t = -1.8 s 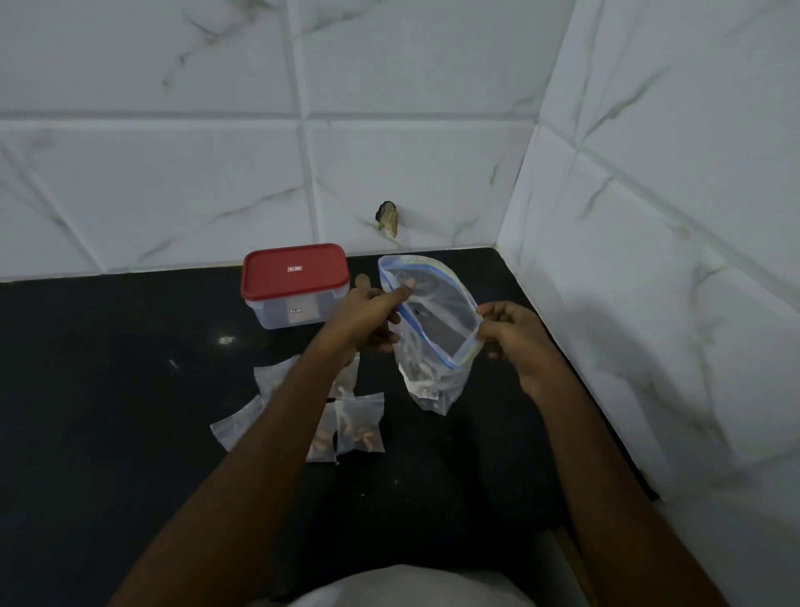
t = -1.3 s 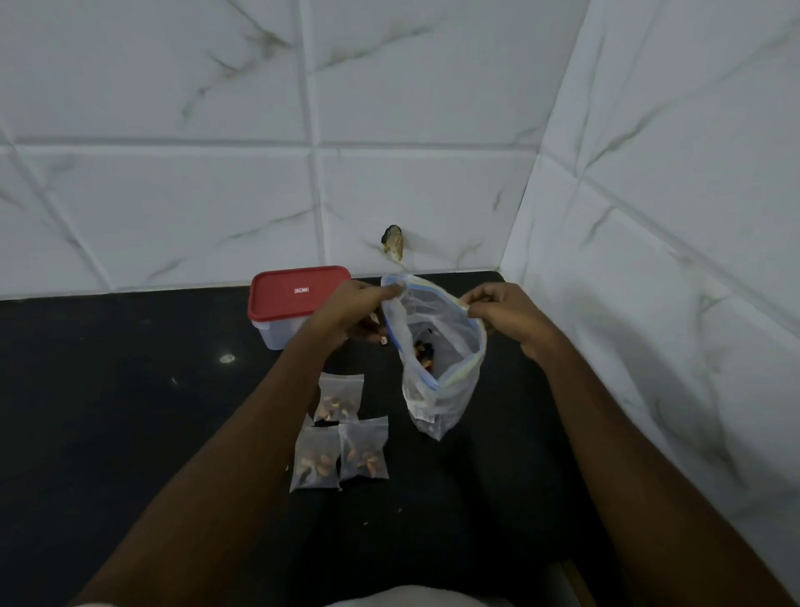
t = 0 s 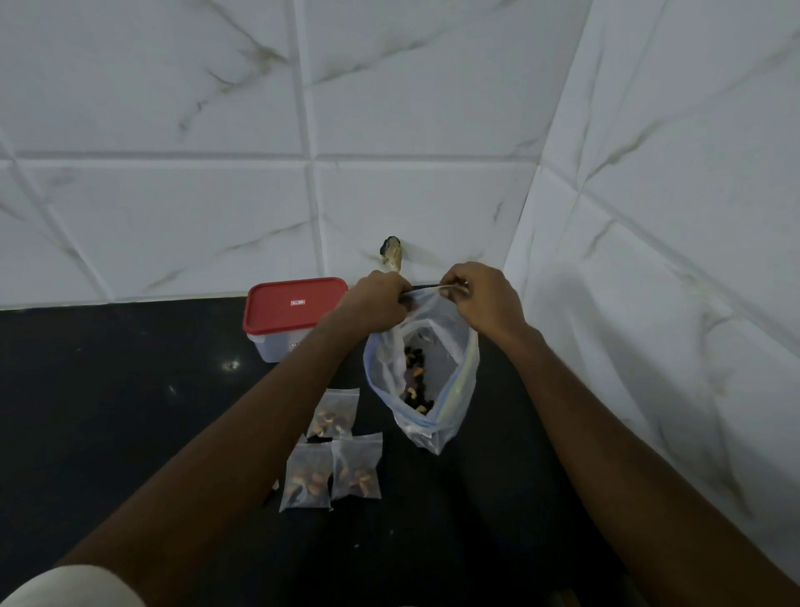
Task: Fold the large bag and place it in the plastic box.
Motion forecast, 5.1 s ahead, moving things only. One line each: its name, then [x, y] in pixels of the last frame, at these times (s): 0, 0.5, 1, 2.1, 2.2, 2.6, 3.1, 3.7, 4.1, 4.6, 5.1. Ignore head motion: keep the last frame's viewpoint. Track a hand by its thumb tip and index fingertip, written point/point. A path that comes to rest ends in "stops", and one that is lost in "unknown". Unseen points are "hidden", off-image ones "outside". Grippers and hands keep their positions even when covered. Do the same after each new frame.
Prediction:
large clear zip bag with blue seal: [424, 370] [442, 372] [437, 375] [433, 371] [434, 368] [440, 368] [436, 368] [439, 362] [439, 357] [443, 353] [435, 350]
left hand: [412, 302]/[408, 306] [431, 301]/[416, 307] [419, 303]/[416, 302] [377, 297]/[372, 298] [389, 302]/[380, 300] [416, 360]/[410, 351] [433, 331]/[429, 337] [422, 319]/[411, 328] [434, 330]/[416, 326] [428, 342]/[415, 343] [391, 287]/[384, 278]
right hand: [442, 288]/[441, 288] [441, 304]/[438, 301] [424, 307]/[428, 318] [469, 308]/[474, 303] [460, 304]/[473, 308] [465, 344]/[471, 339] [450, 360]/[446, 322] [465, 356]/[484, 355] [475, 364]/[484, 362] [501, 348]/[509, 349] [494, 338]/[504, 326]

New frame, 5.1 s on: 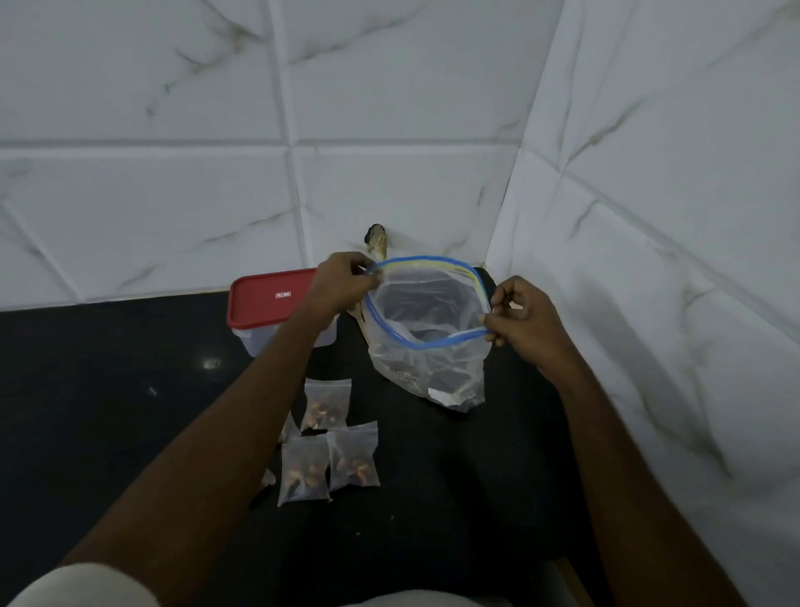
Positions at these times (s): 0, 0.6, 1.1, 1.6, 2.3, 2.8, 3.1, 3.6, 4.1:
large clear zip bag with blue seal: [428, 335] [430, 338] [419, 354] [409, 339] [415, 343] [437, 345] [439, 341] [449, 330] [443, 336]
left hand: [381, 275]/[373, 266] [385, 276]/[378, 256] [473, 315]/[457, 306] [451, 268]/[443, 282] [450, 259]/[437, 268] [406, 304]/[403, 283] [403, 280]/[395, 274] [386, 319]/[372, 282] [403, 354]/[394, 340]
right hand: [486, 321]/[496, 309] [507, 312]/[513, 307] [503, 332]/[500, 329] [452, 390]/[456, 373] [471, 396]/[474, 380] [494, 315]/[490, 315] [490, 286]/[530, 260] [459, 277]/[459, 269] [403, 265]/[402, 267]

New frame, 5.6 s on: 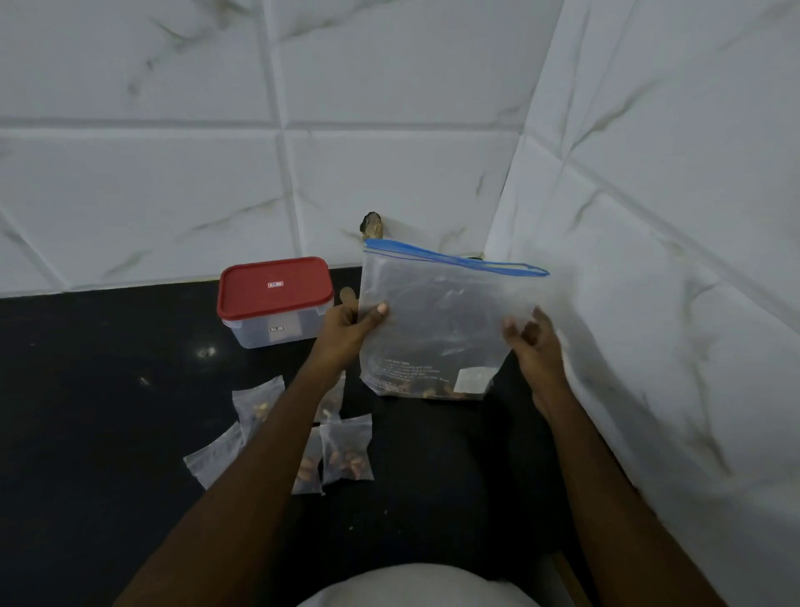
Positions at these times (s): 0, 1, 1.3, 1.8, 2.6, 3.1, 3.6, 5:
large clear zip bag with blue seal: [438, 323] [442, 384] [432, 411] [434, 419] [426, 380] [431, 391] [433, 399] [476, 411]
left hand: [383, 309]/[387, 312] [369, 391]/[368, 376] [365, 426]/[380, 414] [361, 424]/[372, 424] [380, 371]/[383, 329] [415, 390]/[410, 364] [414, 402]/[408, 367] [421, 386]/[404, 369]
right hand: [503, 320]/[516, 309] [495, 407]/[504, 389] [482, 457]/[481, 414] [485, 438]/[478, 438] [441, 383]/[443, 354] [439, 396]/[442, 373] [436, 407]/[441, 376] [459, 385]/[463, 380]

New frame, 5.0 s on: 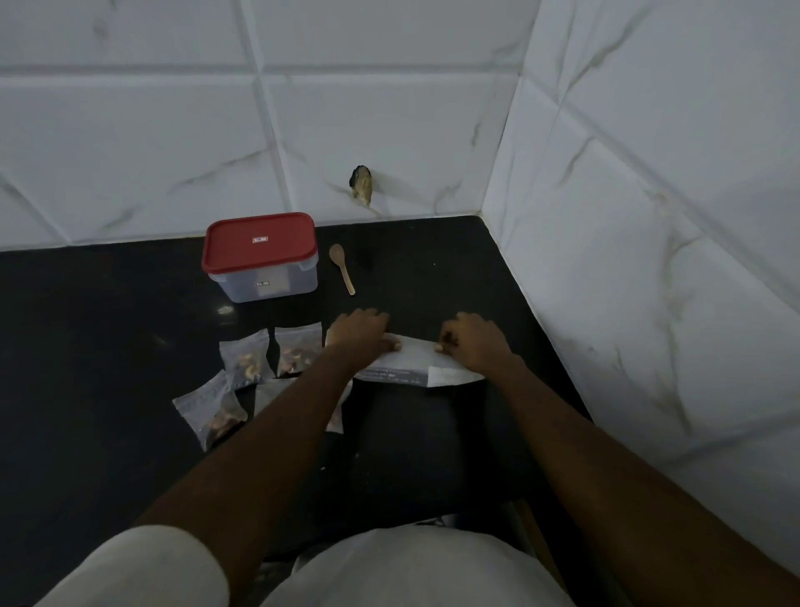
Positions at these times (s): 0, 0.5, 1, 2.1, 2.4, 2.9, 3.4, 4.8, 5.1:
large clear zip bag with blue seal: [415, 360] [425, 353] [433, 335] [205, 263] [205, 263] [205, 263] [205, 263] [416, 326] [370, 283]
red plastic lid: [260, 242] [260, 242] [260, 242] [260, 242] [266, 240] [223, 195] [379, 214] [415, 271] [415, 271]
left hand: [400, 343]/[386, 326] [410, 348]/[404, 323] [412, 348]/[402, 317] [232, 298]/[206, 266] [237, 288]/[229, 271] [237, 287]/[232, 272] [240, 291]/[212, 276] [394, 333]/[387, 315] [354, 288]/[340, 270]
right hand: [438, 342]/[444, 338] [425, 379]/[422, 346] [440, 358]/[443, 326] [208, 269]/[223, 236] [202, 268]/[223, 239] [201, 200]/[227, 207] [416, 205]/[408, 211] [438, 344]/[450, 342] [401, 306]/[420, 300]

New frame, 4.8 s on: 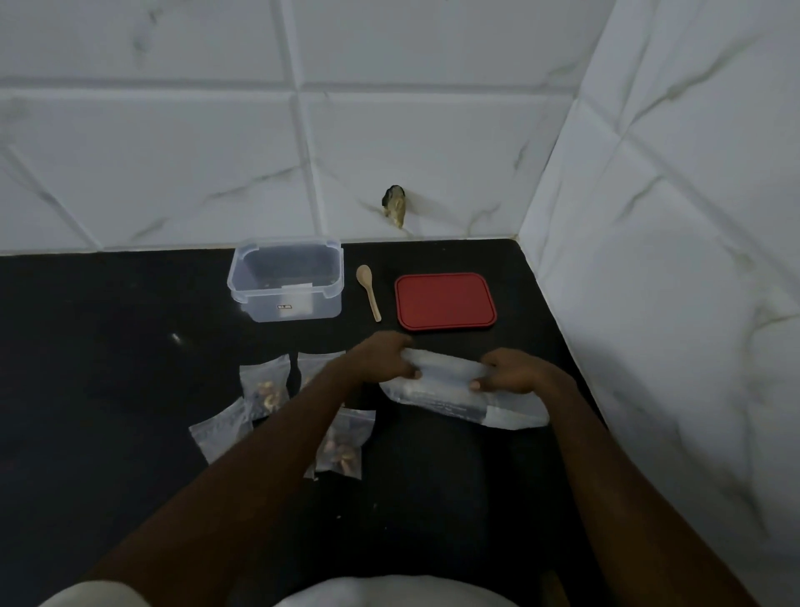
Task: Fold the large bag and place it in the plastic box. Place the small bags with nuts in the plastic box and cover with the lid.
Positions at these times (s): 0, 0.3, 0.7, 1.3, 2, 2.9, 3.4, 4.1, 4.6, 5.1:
large clear zip bag with blue seal: [452, 388] [395, 348] [207, 335] [164, 218] [189, 227] [236, 256] [175, 268] stops
small bag of nuts: [265, 386] [265, 386] [265, 386] [265, 386] [265, 386] [265, 386] [265, 386] [266, 373] [258, 311] [271, 268]
left hand: [421, 372]/[414, 349] [383, 324]/[368, 301] [282, 318]/[270, 297] [236, 244]/[213, 221] [242, 260]/[226, 223] [260, 285]/[267, 279] [244, 299]/[241, 287] [250, 356]/[250, 352] [246, 319]/[246, 311] [259, 265]/[245, 237]
right hand: [468, 386]/[480, 382] [431, 346]/[452, 340] [334, 352]/[345, 298] [315, 237]/[313, 228] [311, 274]/[312, 275] [323, 288]/[321, 281] [295, 287]/[290, 281] [274, 367]/[282, 353] [267, 321]/[286, 287] [293, 273]/[286, 262]

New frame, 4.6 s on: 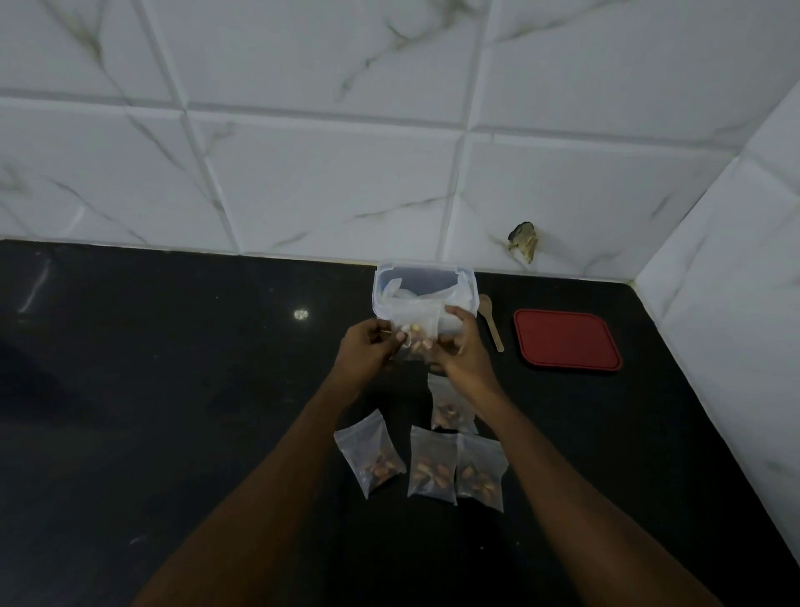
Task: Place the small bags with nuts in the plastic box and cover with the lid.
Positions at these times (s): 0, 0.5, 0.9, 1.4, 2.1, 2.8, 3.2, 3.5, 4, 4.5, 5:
small bag of nuts: [414, 330] [411, 289] [405, 295] stops
small bag of nuts: [450, 407] [450, 407] [450, 407] [450, 407] [454, 375] [439, 295] stops
small bag of nuts: [370, 453] [370, 453] [370, 453] [370, 453] [370, 453] [370, 453] [370, 453] [370, 453] [370, 453] [373, 453] [404, 349]
left hand: [402, 336]/[400, 329] [401, 285]/[390, 257] [398, 293]/[392, 272] [411, 323]/[401, 320] [442, 368]/[437, 367] [434, 308]/[427, 273] [430, 305]/[433, 281] [428, 305]/[432, 288] [401, 331]/[401, 326] [367, 421]/[362, 413] [401, 355]/[390, 339]
right hand: [422, 341]/[441, 310] [430, 296]/[423, 285] [417, 300]/[421, 297] [464, 318]/[462, 315] [463, 386]/[470, 373] [447, 301]/[451, 282] [456, 287]/[452, 280] [453, 293]/[453, 288] [447, 325]/[445, 321] [390, 414]/[387, 408] [415, 341]/[416, 335]

